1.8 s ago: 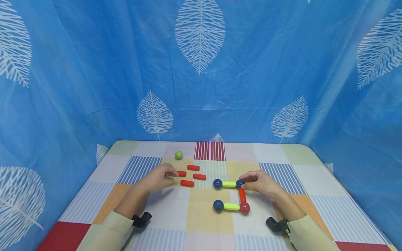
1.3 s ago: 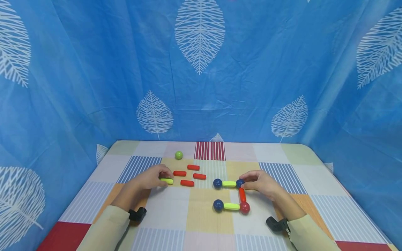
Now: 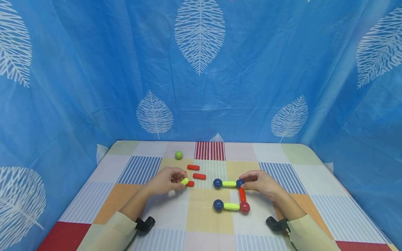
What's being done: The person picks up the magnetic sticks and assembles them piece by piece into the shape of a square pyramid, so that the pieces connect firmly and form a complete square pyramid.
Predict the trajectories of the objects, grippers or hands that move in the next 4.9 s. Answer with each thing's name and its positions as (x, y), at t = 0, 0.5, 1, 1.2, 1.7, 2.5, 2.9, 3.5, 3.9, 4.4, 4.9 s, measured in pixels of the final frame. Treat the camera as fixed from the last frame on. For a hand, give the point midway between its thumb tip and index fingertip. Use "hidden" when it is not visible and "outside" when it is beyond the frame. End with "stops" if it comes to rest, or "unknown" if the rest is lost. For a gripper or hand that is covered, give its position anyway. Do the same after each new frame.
yellow magnetic stick: (183, 183) (199, 188) (211, 190) (213, 191) (216, 192) (218, 192) (218, 192) (220, 190) stops
left hand: (187, 184) (203, 187) (214, 189) (217, 191) (218, 191) (219, 192) (210, 189) (193, 178) (193, 180) (194, 186) (194, 186)

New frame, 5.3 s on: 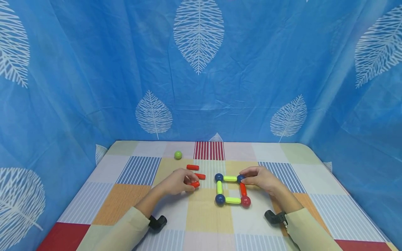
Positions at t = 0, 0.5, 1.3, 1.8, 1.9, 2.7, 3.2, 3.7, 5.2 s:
red magnetic stick: (194, 184) (209, 187) (221, 191) (221, 191) (221, 191) (230, 193) stops
left hand: (198, 187) (213, 190) (224, 193) (221, 188) (220, 183) (215, 184) (214, 184) (206, 178) (183, 175)
right hand: (242, 179) (242, 179) (242, 179) (242, 180) (241, 183) (246, 188) stops

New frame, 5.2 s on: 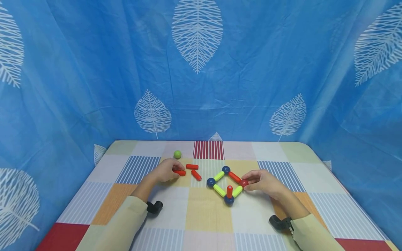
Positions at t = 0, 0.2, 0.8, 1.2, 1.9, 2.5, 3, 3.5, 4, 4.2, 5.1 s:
yellow magnetic stick: (220, 190) (220, 190) (220, 190) (220, 190) (220, 190) (221, 191) (227, 195) (232, 192) (235, 188) stops
red magnetic stick: (229, 192) (229, 192) (229, 192) (229, 192) (229, 192) (232, 191) (240, 190) (244, 183) (243, 175) stops
red magnetic stick: (180, 172) (180, 172) (186, 172) (201, 173) (211, 175) (212, 176) (216, 184) (221, 188) (228, 189) stops
left hand: (183, 175) (183, 175) (190, 175) (204, 175) (214, 176) (214, 181) (216, 171) (214, 175) (211, 181) (211, 180) (196, 181)

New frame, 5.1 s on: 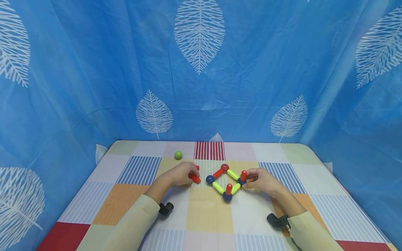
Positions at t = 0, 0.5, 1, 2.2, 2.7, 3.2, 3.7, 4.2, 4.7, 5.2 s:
yellow magnetic stick: (236, 188) (236, 188) (236, 188) (236, 188) (236, 184) (233, 182) (229, 174) stops
red magnetic stick: (244, 176) (244, 176) (244, 176) (244, 175) (239, 172) (234, 167) (223, 161) stops
red magnetic stick: (229, 190) (229, 190) (229, 190) (229, 190) (235, 192) (239, 187) (240, 174) stops
red magnetic stick: (195, 178) (201, 175) (205, 171) (211, 174) (210, 183) (213, 186) (224, 188) stops
left hand: (197, 181) (204, 177) (207, 172) (212, 179) (215, 171) (212, 172) (208, 180) (207, 179) (199, 167) (197, 168)
right hand: (244, 183) (243, 183) (243, 183) (244, 182) (243, 197) (239, 195) (239, 184) stops

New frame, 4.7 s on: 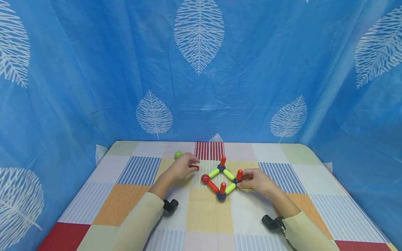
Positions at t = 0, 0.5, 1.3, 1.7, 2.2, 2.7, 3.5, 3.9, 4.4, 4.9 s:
yellow magnetic stick: (229, 175) (229, 175) (229, 175) (229, 175) (229, 175) (229, 175) (225, 171) (225, 171) (217, 169) (217, 169)
red magnetic stick: (223, 162) (223, 162) (223, 162) (223, 162) (223, 162) (223, 162) (218, 160) (218, 160) (208, 161) (208, 162)
red magnetic stick: (240, 175) (240, 175) (240, 175) (240, 175) (240, 175) (240, 175) (237, 169) (237, 168) (229, 163) (229, 162)
red magnetic stick: (223, 188) (223, 188) (223, 188) (223, 188) (223, 188) (223, 188) (228, 185) (228, 185) (230, 181) (231, 181)
red magnetic stick: (195, 167) (195, 167) (195, 167) (200, 167) (203, 168) (206, 171) (206, 174) (205, 175) (206, 180) (206, 180)
left hand: (199, 167) (197, 169) (199, 169) (202, 169) (206, 169) (209, 171) (207, 182) (207, 183) (208, 188) (208, 188)
right hand: (238, 183) (239, 183) (238, 183) (238, 183) (238, 183) (238, 182) (241, 183) (230, 196) (230, 190) (230, 190)

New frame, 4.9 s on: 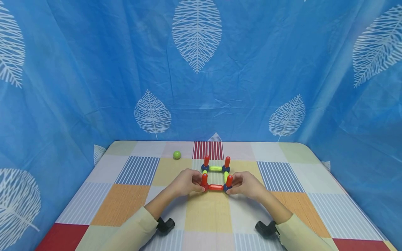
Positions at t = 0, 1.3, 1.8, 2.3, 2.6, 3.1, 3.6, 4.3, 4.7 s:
left hand: (206, 188) (211, 175) (209, 161) (213, 167) (213, 167) (208, 165) (188, 151) (180, 153) (180, 154)
right hand: (228, 190) (224, 176) (228, 162) (223, 167) (223, 168) (225, 168) (231, 178) (228, 189) (229, 187)

